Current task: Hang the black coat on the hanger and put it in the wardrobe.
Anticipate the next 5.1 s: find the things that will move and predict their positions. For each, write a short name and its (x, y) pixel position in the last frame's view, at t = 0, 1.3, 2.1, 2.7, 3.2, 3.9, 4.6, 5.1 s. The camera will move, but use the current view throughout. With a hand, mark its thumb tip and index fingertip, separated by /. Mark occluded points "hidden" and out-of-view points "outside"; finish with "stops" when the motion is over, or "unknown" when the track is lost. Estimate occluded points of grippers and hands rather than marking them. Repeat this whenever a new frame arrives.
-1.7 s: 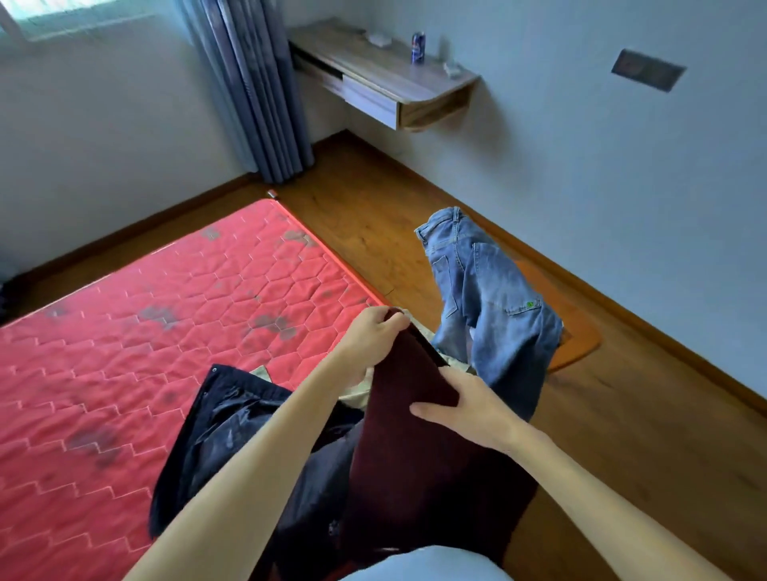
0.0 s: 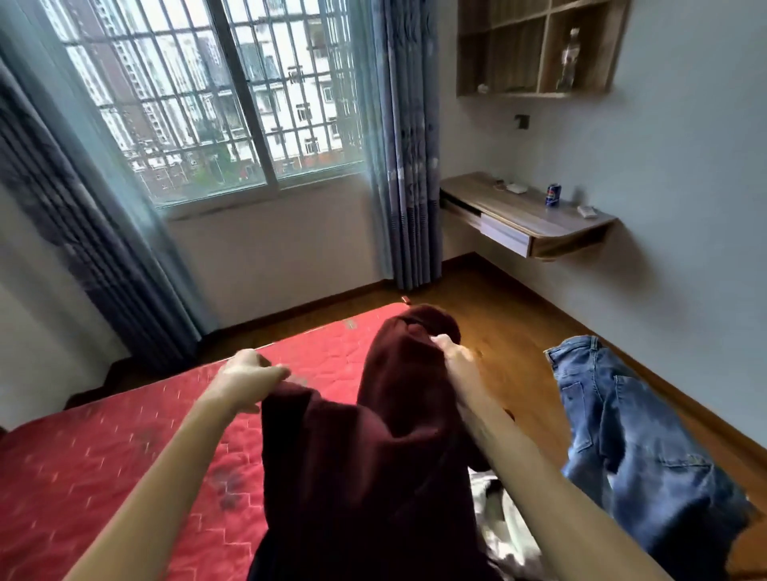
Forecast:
maroon zippered coat with black lining: (372, 461) (354, 505) hidden hidden hidden hidden hidden hidden
left hand: (286, 369)/(275, 386) (318, 413)/(323, 410) unknown
right hand: (425, 344)/(419, 357) (473, 418)/(452, 405) unknown

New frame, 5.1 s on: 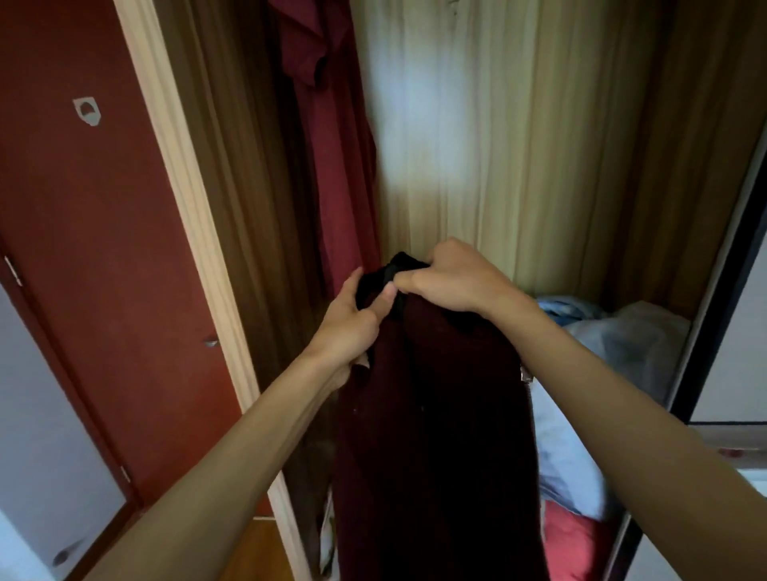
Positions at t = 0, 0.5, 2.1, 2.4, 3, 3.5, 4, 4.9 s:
maroon zippered coat with black lining: (437, 425) (445, 264) (372, 217) (380, 307) outside outside outside outside
purple hanger: hidden outside (452, 64) (491, 176) outside outside hidden hidden
left hand: (392, 283)/(368, 269) (424, 151)/(434, 167) (344, 102)/(353, 111) (375, 182)/(370, 210) (555, 412)/(565, 390) outside outside outside/(675, 543)
right hand: (397, 284)/(430, 291) (466, 79)/(429, 155) (435, 29)/(448, 28) (463, 149)/(493, 163) outside outside outside outside

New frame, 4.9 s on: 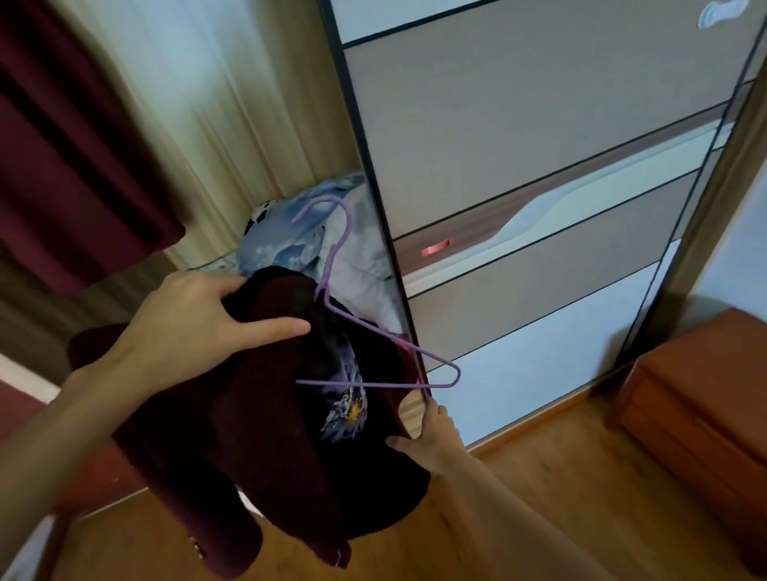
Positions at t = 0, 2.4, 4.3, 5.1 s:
maroon zippered coat with black lining: (276, 431) (142, 44) outside (157, 112)
purple hanger: (354, 335) outside hidden (48, 69)
left hand: (306, 320)/(261, 318) outside outside (91, 127)/(95, 157)
right hand: (384, 438)/(422, 397) outside outside outside

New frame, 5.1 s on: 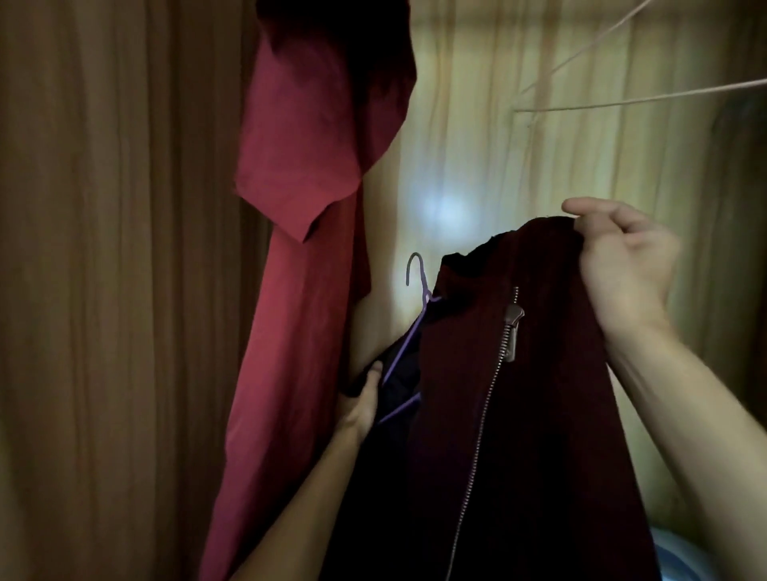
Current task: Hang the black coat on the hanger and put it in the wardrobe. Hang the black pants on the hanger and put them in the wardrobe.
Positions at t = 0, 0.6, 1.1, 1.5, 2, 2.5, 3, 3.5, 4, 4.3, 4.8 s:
maroon zippered coat with black lining: (503, 419) (518, 343) (515, 132) (533, 119) (496, 191) (519, 308) (561, 341) (561, 341) (561, 341) hidden hidden
purple hanger: (413, 329) (444, 138) outside outside outside outside hidden hidden hidden hidden hidden
left hand: (379, 364)/(351, 383) (461, 196)/(460, 220) unknown
right hand: (585, 220)/(558, 205) (585, 140)/(538, 138) outside outside outside (589, 258)/(605, 229) outside/(645, 546) outside unknown

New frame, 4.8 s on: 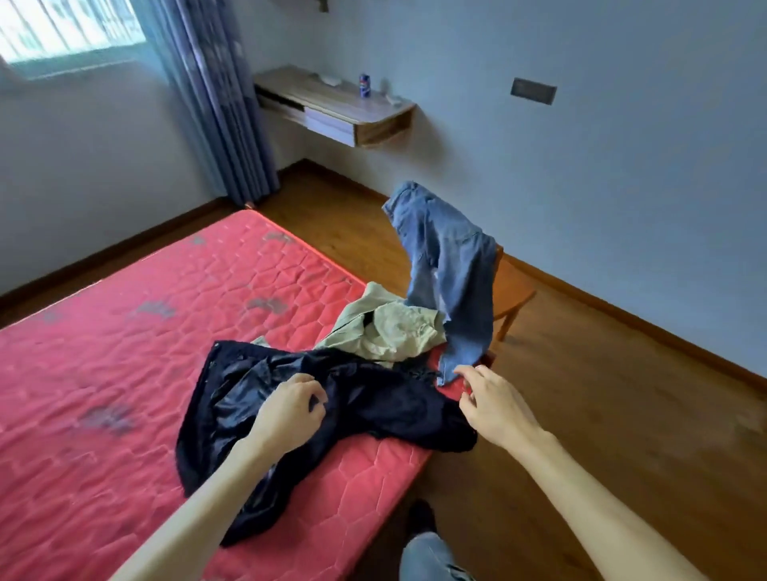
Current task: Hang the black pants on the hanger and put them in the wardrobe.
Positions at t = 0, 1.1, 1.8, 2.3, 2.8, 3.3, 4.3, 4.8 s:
black garment with snap buttons: (312, 413) (312, 413) (312, 413) (312, 413) (292, 388) (309, 343) (264, 151) (242, 234)
left hand: (317, 404)/(326, 400) (336, 388)/(338, 387) (320, 363)/(320, 349) (310, 386)/(310, 370) (314, 372)/(322, 343) (284, 294)/(279, 292) outside (114, 171)/(105, 159)
right hand: (466, 394)/(455, 372) (385, 354)/(378, 353) (357, 358)/(352, 352) (350, 377)/(349, 377) (338, 375)/(343, 369) (317, 302)/(310, 293) (282, 245)/(288, 238) (222, 159)/(206, 160)

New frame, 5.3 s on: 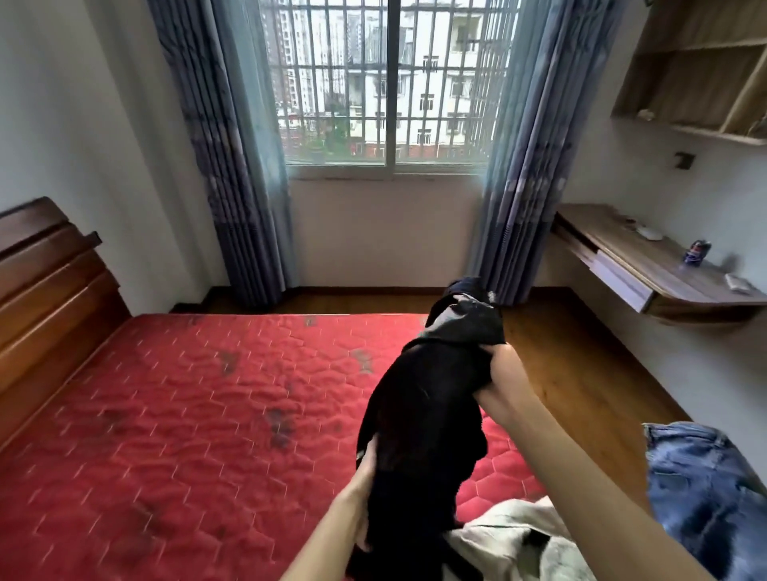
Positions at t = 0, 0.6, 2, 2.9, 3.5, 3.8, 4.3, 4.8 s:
black garment with snap buttons: (425, 431) (448, 440) (422, 470) (360, 462) (381, 439) (378, 427) (382, 432) (455, 495)
left hand: (384, 428)/(400, 465) (418, 340)/(422, 344) (413, 429)/(423, 410) (317, 377)/(307, 369) (313, 302)/(279, 300) (306, 247)/(298, 243) (340, 242)/(318, 239) (559, 236)/(490, 236)
right hand: (467, 338)/(453, 329) (523, 489)/(527, 482) (459, 386)/(455, 378) (419, 396)/(419, 398) (445, 372)/(455, 331) (469, 374)/(481, 353) (577, 426)/(601, 425) outside

